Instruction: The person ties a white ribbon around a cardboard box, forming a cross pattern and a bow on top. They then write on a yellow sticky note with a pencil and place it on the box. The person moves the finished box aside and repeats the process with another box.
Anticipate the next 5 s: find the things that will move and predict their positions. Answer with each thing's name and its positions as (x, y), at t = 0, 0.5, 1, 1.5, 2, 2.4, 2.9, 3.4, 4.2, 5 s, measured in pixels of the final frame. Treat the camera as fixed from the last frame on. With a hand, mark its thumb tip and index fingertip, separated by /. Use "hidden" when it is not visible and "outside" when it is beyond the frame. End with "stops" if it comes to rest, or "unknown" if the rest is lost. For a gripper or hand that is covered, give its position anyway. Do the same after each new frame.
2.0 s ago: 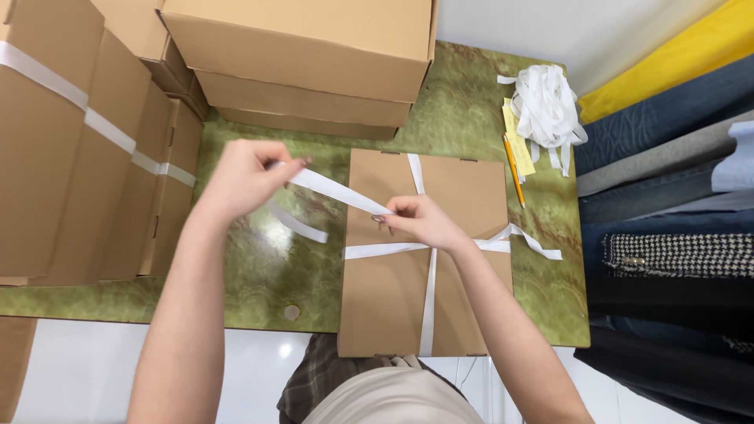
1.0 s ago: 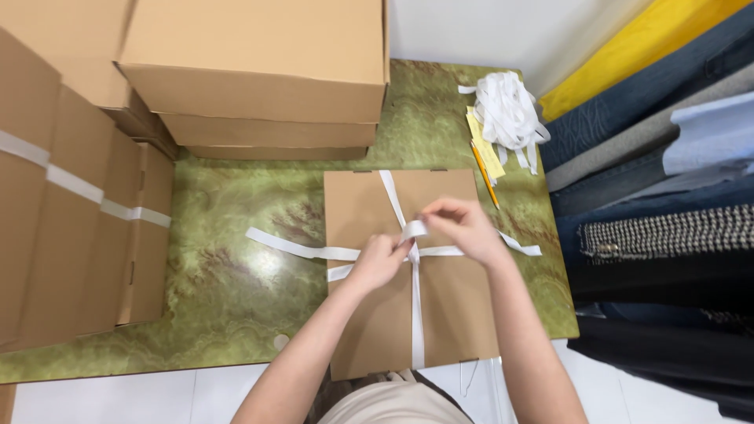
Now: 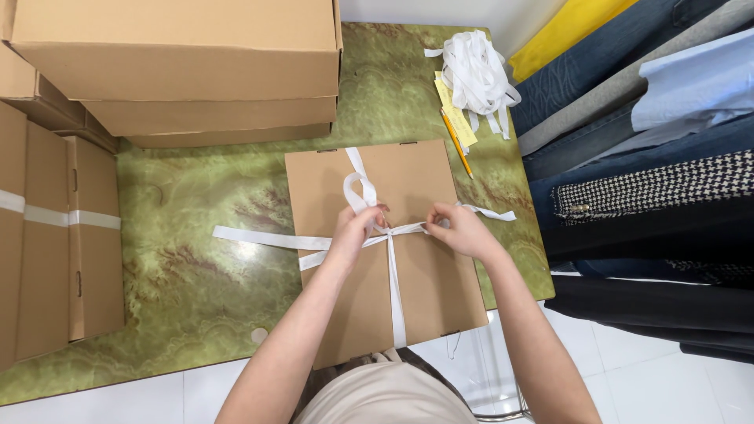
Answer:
left hand: (384, 209)/(385, 221) (423, 230)/(424, 245) (407, 208)/(410, 226) (378, 203)/(383, 217) (359, 203)/(347, 230) (402, 216)/(410, 221) (383, 224)/(377, 231) (389, 232)/(379, 237) (386, 240)/(381, 243) (387, 230)/(385, 239)
right hand: (427, 230)/(427, 227) (423, 200)/(420, 195) (419, 200)/(410, 230) (410, 208)/(402, 212) (417, 213)/(415, 230) (389, 221)/(384, 234) (389, 232)/(393, 211) (404, 208)/(398, 220) (391, 219)/(389, 220) (405, 205)/(411, 201)

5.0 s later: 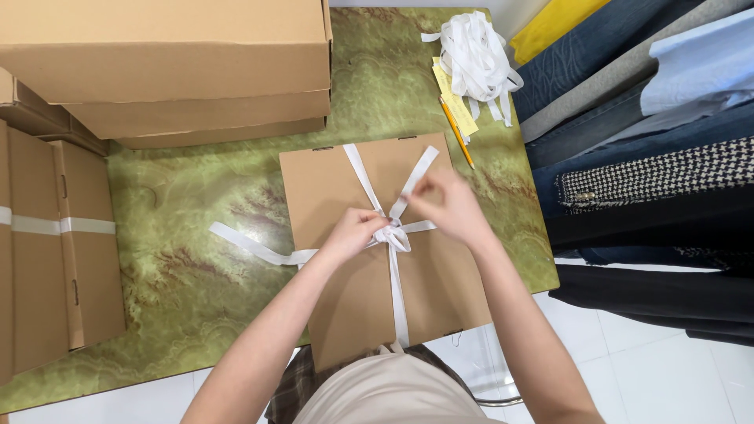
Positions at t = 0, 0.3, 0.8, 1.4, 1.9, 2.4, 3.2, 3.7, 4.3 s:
left hand: (388, 224)/(386, 232) (391, 219)/(392, 229) (351, 218)/(349, 236) (348, 219)/(347, 238) (347, 225)/(347, 245) (345, 232)/(346, 250) (354, 230)/(352, 248) (344, 223)/(343, 240) (393, 144)/(372, 112)
right hand: (405, 198)/(412, 195) (393, 247)/(402, 247) (459, 250)/(461, 263) (463, 250)/(463, 259) (383, 223)/(394, 221) (403, 192)/(406, 202) (403, 249)/(413, 246) (423, 246)/(430, 251) (432, 243)/(433, 249)

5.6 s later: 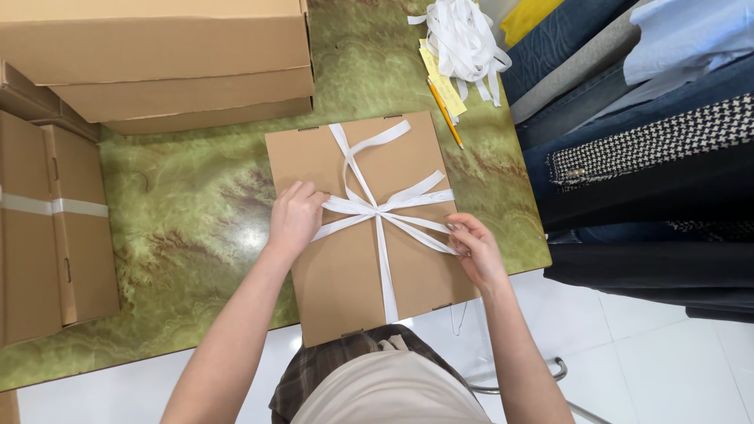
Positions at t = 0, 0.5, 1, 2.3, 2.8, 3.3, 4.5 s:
flat brown cardboard box: (371, 224) (371, 224) (371, 224) (375, 262) (384, 266) (340, 240) (325, 206)
long white ribbon: (376, 211) (375, 214) (381, 223) (388, 254) (395, 257) (349, 229) (339, 192)
left hand: (322, 200)/(322, 205) (321, 202)/(322, 204) (313, 255)/(281, 254) (277, 341)/(280, 334) (282, 297)/(262, 299) (233, 197)/(223, 201) (364, 175)/(365, 155)
right hand: (452, 231)/(449, 217) (448, 228)/(444, 211) (449, 232)/(461, 226) (412, 171)/(419, 161) (433, 190)/(447, 176) (427, 218)/(441, 206) (453, 116)/(467, 109)

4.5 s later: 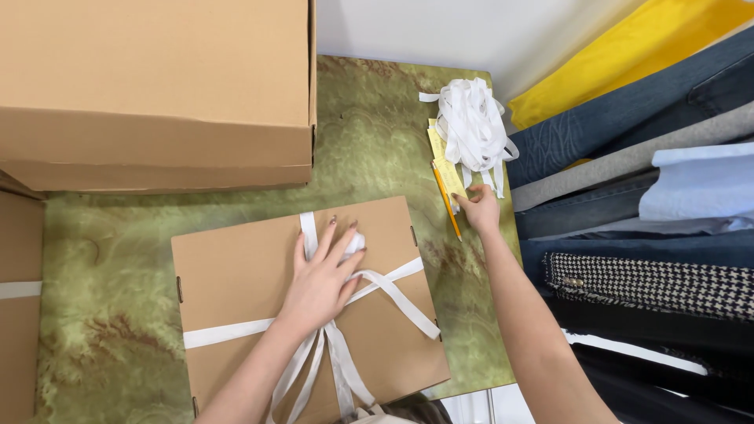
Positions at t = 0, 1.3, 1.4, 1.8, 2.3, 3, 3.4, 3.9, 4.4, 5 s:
yellow sticky note: (450, 180) (469, 187) (441, 205) (383, 224) (380, 228) (382, 220) (381, 220) (375, 214) (382, 214) (382, 214)
yellow-orange pencil: (447, 201) (447, 201) (447, 201) (447, 201) (448, 195) (445, 199) (452, 199) (452, 193) (423, 204) (424, 216)
left hand: (357, 278)/(362, 254) (306, 252)/(321, 243) (312, 252)/(327, 244) (370, 265)/(378, 239) (384, 279)/(374, 244) (398, 270)/(378, 236) (378, 275)/(365, 238) (390, 269)/(367, 239) (370, 241)/(374, 207) (373, 240)/(379, 209)
right hand: (454, 197)/(470, 191) (485, 199)/(483, 195) (468, 215)/(464, 207) (398, 215)/(390, 205) (446, 230)/(461, 221) (448, 235)/(455, 230) (463, 231)/(465, 220) (484, 192)/(482, 185) (443, 195)/(442, 190) (394, 220)/(392, 219)

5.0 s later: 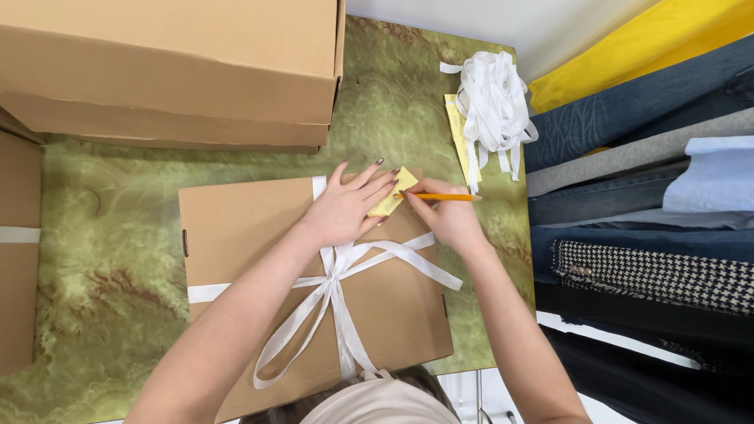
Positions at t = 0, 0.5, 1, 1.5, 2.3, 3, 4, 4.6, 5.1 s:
yellow-orange pencil: (438, 197) (439, 211) (432, 207) (444, 198) (445, 201) (436, 212) (454, 197) (441, 220) (441, 210)
right hand: (409, 197)/(408, 196) (405, 208)/(403, 212) (397, 210)/(394, 215) (407, 198)/(406, 205) (409, 200)/(407, 206) (403, 209)/(401, 212) (418, 196)/(417, 202) (404, 214)/(406, 219) (403, 208)/(403, 212)

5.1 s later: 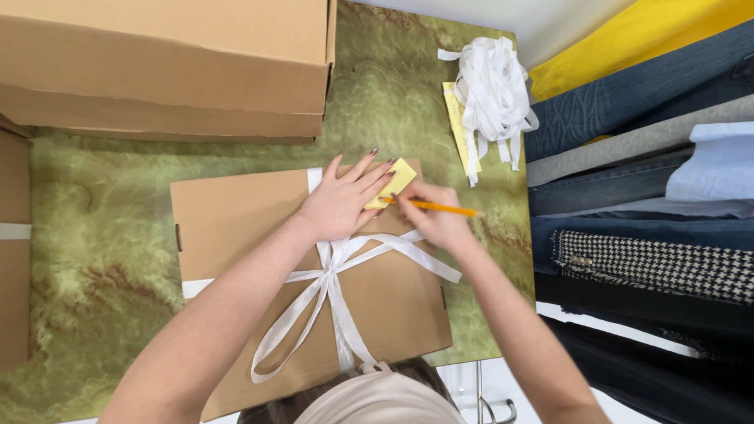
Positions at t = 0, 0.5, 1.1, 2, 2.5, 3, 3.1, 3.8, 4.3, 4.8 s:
yellow sticky note: (394, 183) (394, 183) (394, 183) (388, 189) (382, 195) stops
yellow-orange pencil: (432, 206) (443, 193) (442, 213) (450, 171) (475, 162) (439, 177) (439, 178) (421, 184) (476, 173) (479, 157)
left hand: (381, 212)/(389, 177) (380, 212)/(388, 177) (381, 211)/(391, 176) (382, 214)/(377, 164) (380, 216)/(375, 162) (382, 216)/(375, 158) (379, 216)/(372, 157) (381, 218)/(371, 153) (382, 211)/(379, 171) (384, 247)/(380, 214)
right hand: (397, 202)/(397, 207) (408, 190)/(406, 196) (406, 204)/(407, 209) (438, 159)/(410, 158) (466, 148)/(444, 145) (425, 167)/(395, 171) (428, 163)/(405, 160) (415, 170)/(381, 179) (465, 168)/(464, 142) (494, 164)/(480, 101)

